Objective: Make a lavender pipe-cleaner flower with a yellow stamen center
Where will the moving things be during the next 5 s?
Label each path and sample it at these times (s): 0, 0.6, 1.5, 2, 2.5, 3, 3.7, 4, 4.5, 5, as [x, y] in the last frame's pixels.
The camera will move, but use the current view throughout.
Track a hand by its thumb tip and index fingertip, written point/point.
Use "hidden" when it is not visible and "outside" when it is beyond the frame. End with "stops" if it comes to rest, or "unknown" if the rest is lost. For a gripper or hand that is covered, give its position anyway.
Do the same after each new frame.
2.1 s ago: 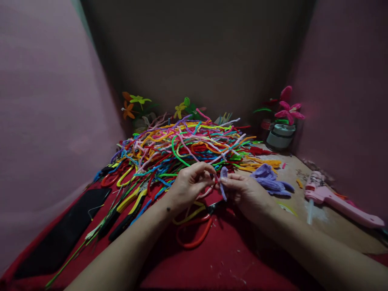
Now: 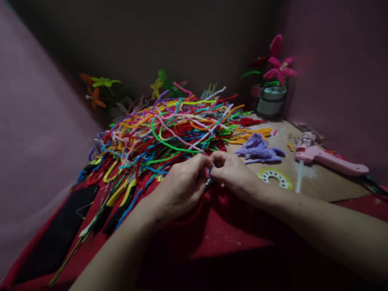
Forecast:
lavender pipe-cleaner petal: [210, 168] [208, 168] [211, 169] [210, 166] [209, 162] [208, 159] [205, 160] [206, 157] [210, 159] [212, 159]
left hand: [201, 178]/[212, 170] [198, 178]/[209, 171] [201, 177]/[208, 172] [204, 179]/[210, 170] [208, 178]/[219, 168] [216, 172]/[209, 155] [208, 166]/[207, 161] [212, 167]/[211, 159] [215, 174]/[212, 155] [214, 175]/[210, 160]
right hand: [212, 174]/[211, 170] [209, 180]/[208, 168] [210, 177]/[205, 171] [211, 173]/[206, 174] [212, 173]/[209, 168] [207, 171]/[210, 164] [208, 175]/[205, 169] [205, 162]/[209, 168] [211, 153]/[211, 159] [213, 152]/[214, 157]

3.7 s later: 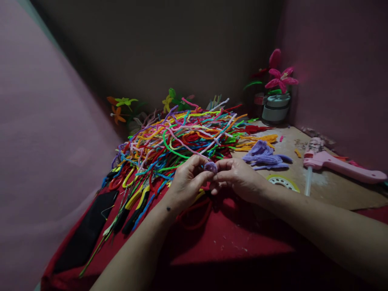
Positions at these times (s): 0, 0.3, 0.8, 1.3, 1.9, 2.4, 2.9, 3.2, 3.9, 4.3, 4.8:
lavender pipe-cleaner petal: [210, 167] [211, 165] [215, 166] [217, 166] [213, 159] [212, 160] [213, 159] [213, 160] [215, 160] [214, 159] [214, 162]
left hand: [213, 173]/[212, 169] [216, 174]/[216, 166] [220, 180]/[217, 162] [219, 181]/[216, 167] [210, 168]/[210, 172] [213, 171]/[210, 175] [212, 169]/[210, 173] [214, 169]/[210, 175] [217, 170]/[215, 170] stops
right hand: [214, 181]/[211, 176] [211, 169]/[214, 174] [216, 161]/[216, 166] [218, 160]/[218, 165] [215, 167]/[218, 171] [214, 164]/[216, 165] [215, 162]/[216, 164] [215, 167]/[214, 169] [215, 167]/[215, 173] [215, 166]/[218, 175] [216, 161]/[217, 161]

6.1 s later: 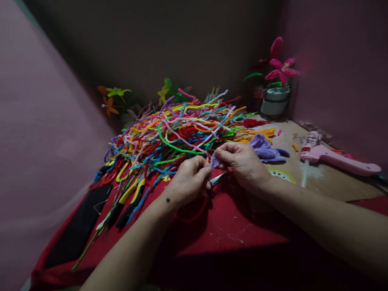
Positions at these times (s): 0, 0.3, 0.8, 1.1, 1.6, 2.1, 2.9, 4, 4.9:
lavender pipe-cleaner petal: [215, 160] [211, 159] [211, 160] [216, 164] [213, 162] [211, 160] [212, 154] [213, 158] [214, 148]
left hand: [213, 171]/[210, 173] [210, 169]/[207, 171] [211, 170]/[207, 172] [216, 172]/[211, 177] [213, 171]/[210, 177] [213, 167]/[209, 174] [204, 164]/[207, 167] [212, 163]/[209, 169] [212, 164]/[209, 165]
right hand: [214, 151]/[217, 158] [212, 151]/[214, 159] [212, 151]/[211, 156] [211, 152]/[216, 158] [212, 152]/[214, 155] [212, 151]/[209, 157] [212, 165]/[213, 167] [212, 152]/[210, 153] [209, 156]/[213, 161]

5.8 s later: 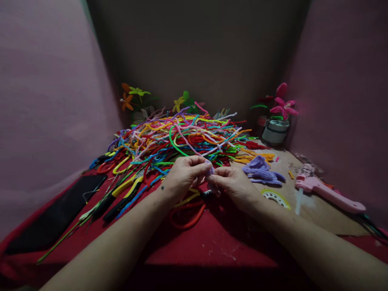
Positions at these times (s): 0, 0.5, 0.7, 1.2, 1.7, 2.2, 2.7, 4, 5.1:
lavender pipe-cleaner petal: [210, 169] [209, 167] [207, 169] [210, 173] [211, 174] [209, 171] [214, 163] [215, 162] [217, 161]
left hand: [213, 164]/[212, 170] [217, 171]/[215, 175] [217, 175]/[214, 182] [213, 167]/[211, 174] [215, 169]/[214, 175] [214, 167]/[211, 174] [210, 160]/[209, 166] [211, 176]/[211, 179] [218, 173]/[212, 175]
right hand: [208, 177]/[212, 187] [208, 180]/[212, 188] [209, 185]/[212, 192] [207, 180]/[213, 188] [207, 181]/[214, 188] [208, 180]/[213, 187] [212, 173]/[211, 173] [214, 172]/[217, 177] [216, 172]/[217, 174]

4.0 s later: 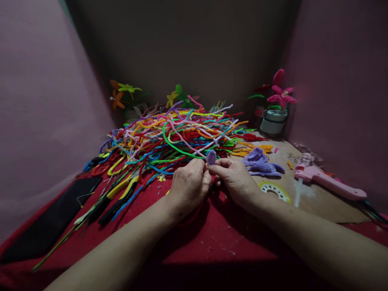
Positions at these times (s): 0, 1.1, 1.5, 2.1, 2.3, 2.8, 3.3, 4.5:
left hand: [207, 172]/[207, 175] [213, 168]/[208, 170] [213, 168]/[211, 172] [211, 173]/[214, 177] [212, 172]/[215, 178] [213, 170]/[215, 179] [214, 171]/[213, 178] [214, 170]/[211, 178]

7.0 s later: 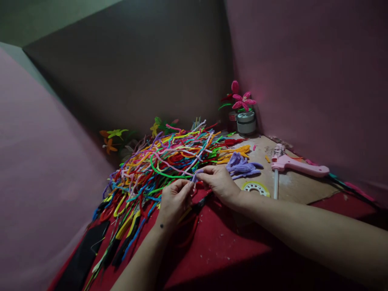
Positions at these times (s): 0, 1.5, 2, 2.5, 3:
lavender pipe-cleaner petal: [198, 175] [225, 166] [229, 165] [234, 160] [238, 165]
left hand: [196, 183]/[195, 189] [230, 164]/[229, 166] [233, 169]/[229, 168] [234, 162]/[226, 164] [237, 167]/[231, 168]
right hand: [196, 175]/[194, 177] [183, 231]/[190, 230] [184, 232]/[190, 230] stops

